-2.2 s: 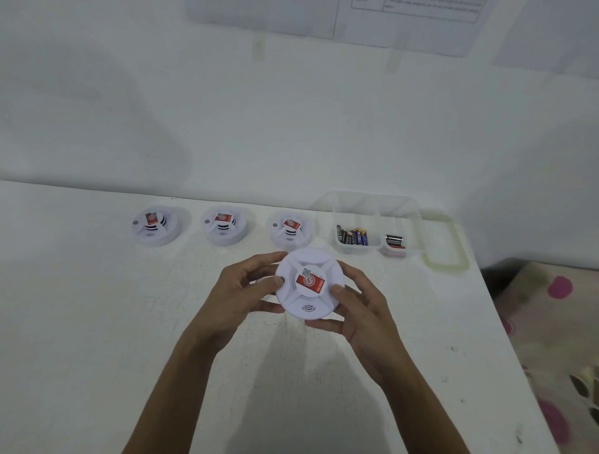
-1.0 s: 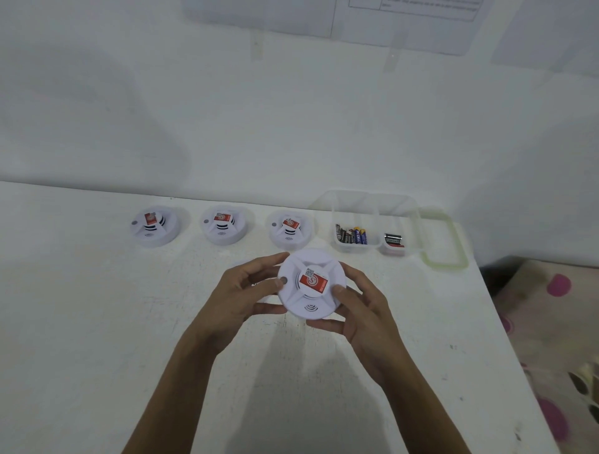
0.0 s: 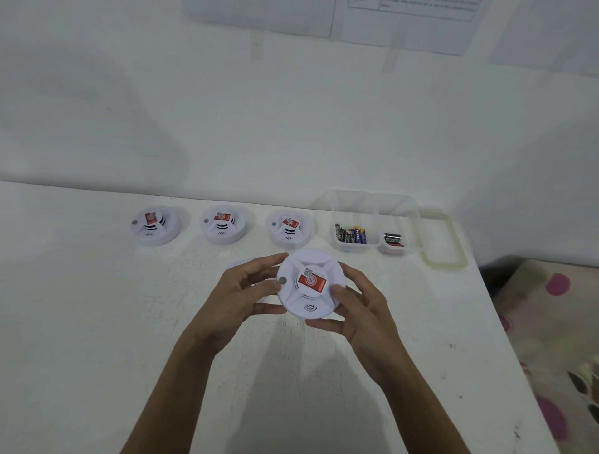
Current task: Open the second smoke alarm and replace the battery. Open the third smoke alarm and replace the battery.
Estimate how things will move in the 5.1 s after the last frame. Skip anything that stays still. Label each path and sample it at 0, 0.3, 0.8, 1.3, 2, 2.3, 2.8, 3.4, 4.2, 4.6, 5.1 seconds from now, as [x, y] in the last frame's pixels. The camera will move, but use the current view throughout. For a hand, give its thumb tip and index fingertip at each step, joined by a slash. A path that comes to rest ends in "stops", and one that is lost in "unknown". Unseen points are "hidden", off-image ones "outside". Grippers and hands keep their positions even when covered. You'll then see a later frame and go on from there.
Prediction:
white round smoke alarm: [312, 284] [312, 284] [311, 284] [294, 282] [178, 271] [164, 281] [167, 288] [159, 286] stops
white round smoke alarm: [291, 228] [291, 228] [291, 228] [291, 228] [291, 228] [291, 228] [291, 228] [291, 228] [292, 232] [305, 245] [309, 284]
left hand: [283, 280]/[292, 256] [283, 281]/[291, 256] [283, 281]/[290, 256] [261, 280]/[268, 260] [135, 267]/[144, 255] [124, 274]/[133, 262] [129, 282]/[138, 272] [196, 234]/[208, 227] [277, 226]/[275, 228] [287, 236]/[280, 231] [286, 262]/[318, 264]
right hand: [328, 287]/[330, 266] [331, 288]/[331, 266] [331, 288]/[330, 267] [313, 284]/[317, 268] [186, 270]/[194, 263] [176, 282]/[181, 272] [174, 289]/[178, 281] [258, 239]/[260, 232] [300, 234]/[305, 230] [317, 255]/[328, 238] [339, 292]/[333, 279]

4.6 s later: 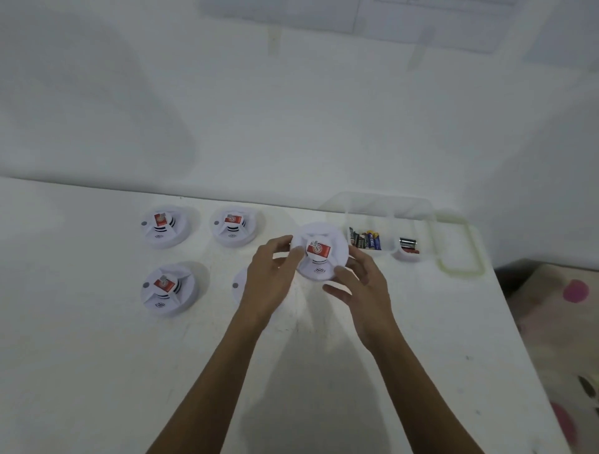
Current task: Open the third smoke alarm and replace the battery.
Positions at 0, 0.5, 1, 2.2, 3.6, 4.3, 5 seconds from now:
white round smoke alarm: [320, 251] [326, 294] [306, 303] [278, 300] [255, 296] [263, 300] [258, 299]
white plastic mounting plate: hidden [334, 296] [314, 303] [280, 303] [321, 342] hidden hidden
left hand: [303, 243]/[295, 237] [304, 272]/[337, 276] [280, 276]/[316, 270] [253, 279]/[280, 275] [233, 270]/[277, 269] [234, 275]/[274, 270] [240, 266]/[269, 265]
right hand: [334, 263]/[344, 245] [361, 309]/[353, 293] [280, 320]/[331, 278] [249, 312]/[287, 271] [321, 334]/[341, 327] [275, 292]/[274, 292] [273, 285]/[277, 282]

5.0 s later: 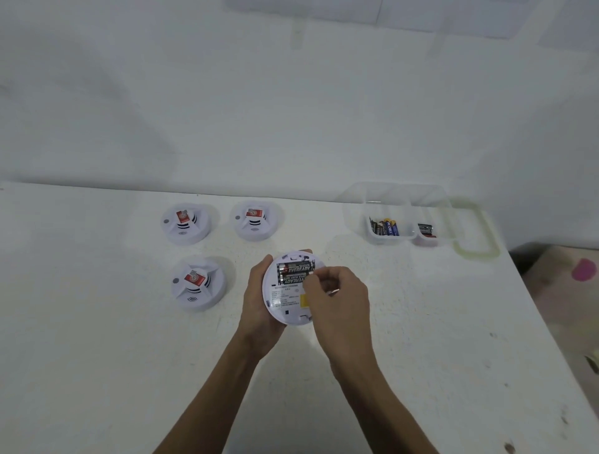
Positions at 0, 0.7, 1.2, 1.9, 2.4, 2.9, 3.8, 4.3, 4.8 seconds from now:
white round smoke alarm: [295, 287] [293, 284] [295, 290] [300, 294] [312, 288] [351, 273] [352, 264] [347, 262] [346, 264]
black Eveready battery: [295, 278] [315, 274] hidden hidden [363, 246] [437, 206] [422, 233] hidden hidden
black Eveready battery: [295, 268] [292, 263] [296, 267] [305, 272] [343, 243] [428, 205] [417, 222] hidden hidden
left hand: [283, 254]/[306, 253] [280, 259]/[301, 251] [266, 262]/[299, 265] [285, 270]/[307, 265] [295, 260]/[330, 264] [329, 246]/[371, 253] [341, 241]/[362, 244] [336, 241]/[357, 242] [334, 243]/[355, 244]
right hand: [313, 271]/[316, 269] [329, 262]/[327, 253] [290, 269]/[281, 264] [297, 275]/[291, 267] [342, 255]/[342, 242] [427, 215]/[423, 209] [429, 215]/[412, 211] [381, 210]/[376, 203] [371, 229]/[370, 210]

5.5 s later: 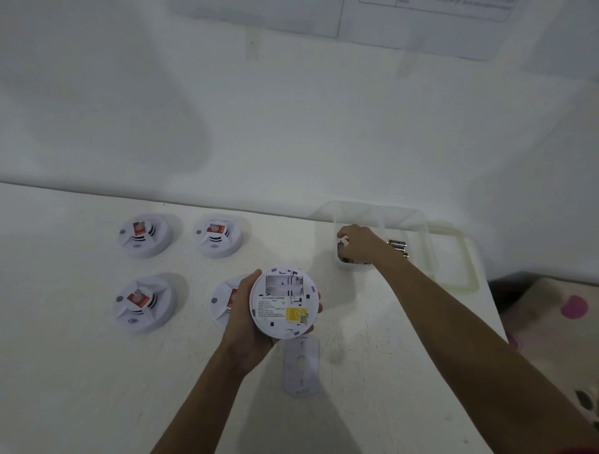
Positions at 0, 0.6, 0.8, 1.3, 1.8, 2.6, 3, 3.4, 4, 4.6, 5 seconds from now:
white round smoke alarm: [285, 301] [278, 309] [268, 314] [233, 333] [213, 332] [204, 325] [203, 328] [204, 325] [197, 325] [200, 321] [209, 329]
black Eveready battery: [341, 249] [350, 227] [324, 236] [194, 325] [157, 330] [135, 326] [158, 321] [161, 317] [148, 319] [162, 313] [170, 323]
black Eveready battery: hidden [367, 219] [361, 229] [270, 313] [238, 324] [220, 315] [210, 309] [214, 311] [205, 309] [204, 307] [210, 316]
left hand: [267, 283]/[298, 277] [261, 284]/[296, 280] [252, 289]/[291, 287] [217, 302]/[246, 303] [195, 294]/[220, 307] [191, 285]/[211, 276] [207, 288]/[201, 311] [192, 298]/[217, 296] [186, 304]/[212, 296] [187, 289]/[218, 282] [193, 297]/[248, 294]
right hand: [339, 250]/[339, 235] [354, 225]/[349, 213] [335, 228]/[333, 215] [241, 303]/[231, 294] [208, 311]/[194, 297] [210, 325]/[189, 290] [204, 312]/[191, 291] [211, 314]/[226, 305] [216, 314]/[233, 306] [229, 329]/[237, 308] [291, 349]/[316, 351]

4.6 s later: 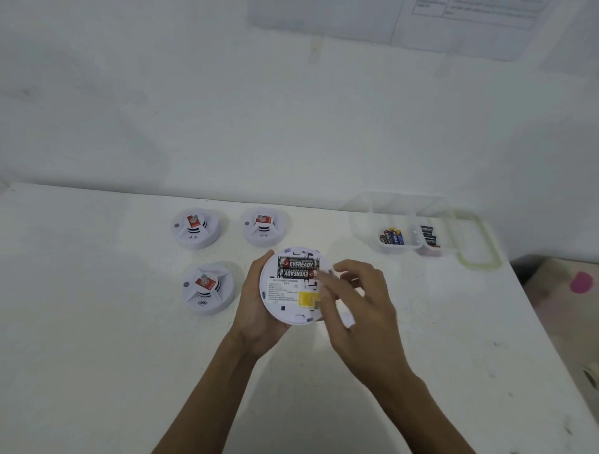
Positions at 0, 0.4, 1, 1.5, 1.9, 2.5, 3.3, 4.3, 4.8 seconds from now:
white round smoke alarm: [296, 286] [303, 293] [307, 299] [306, 296] [307, 298] [303, 293] [303, 290] [309, 294] [303, 285]
white plastic mounting plate: [357, 340] [357, 340] [356, 322] [363, 284] [320, 293] [308, 290] [305, 288] [312, 292] [307, 284]
black Eveready battery: [299, 263] [303, 271] [309, 277] [307, 275] [293, 275] hidden hidden hidden hidden
black Eveready battery: [298, 273] [303, 281] [308, 287] [307, 286] [293, 286] hidden hidden hidden hidden
left hand: [285, 257]/[305, 253] [292, 263]/[328, 263] [298, 271]/[333, 269] [293, 270]/[321, 266] [289, 280]/[312, 270] [272, 275]/[305, 268] [276, 271]/[306, 267] [279, 273]/[315, 267] [277, 261]/[312, 258]
right hand: [329, 287]/[326, 272] [354, 319]/[373, 321] [351, 321]/[356, 332] [365, 276]/[368, 277] [294, 303]/[319, 278] [281, 303]/[304, 281] [276, 288]/[309, 271] [288, 286]/[318, 273] [335, 283]/[325, 272]

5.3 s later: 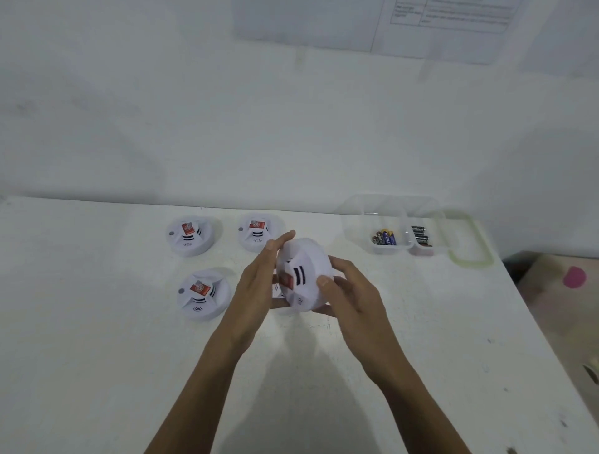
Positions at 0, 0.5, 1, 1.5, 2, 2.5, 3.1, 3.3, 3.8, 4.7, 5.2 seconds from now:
left hand: [280, 242]/[298, 238] [284, 267]/[288, 244] [282, 273]/[287, 249] stops
right hand: [320, 274]/[314, 257] [343, 275]/[333, 261] [338, 280]/[331, 265] [338, 283]/[330, 267] stops

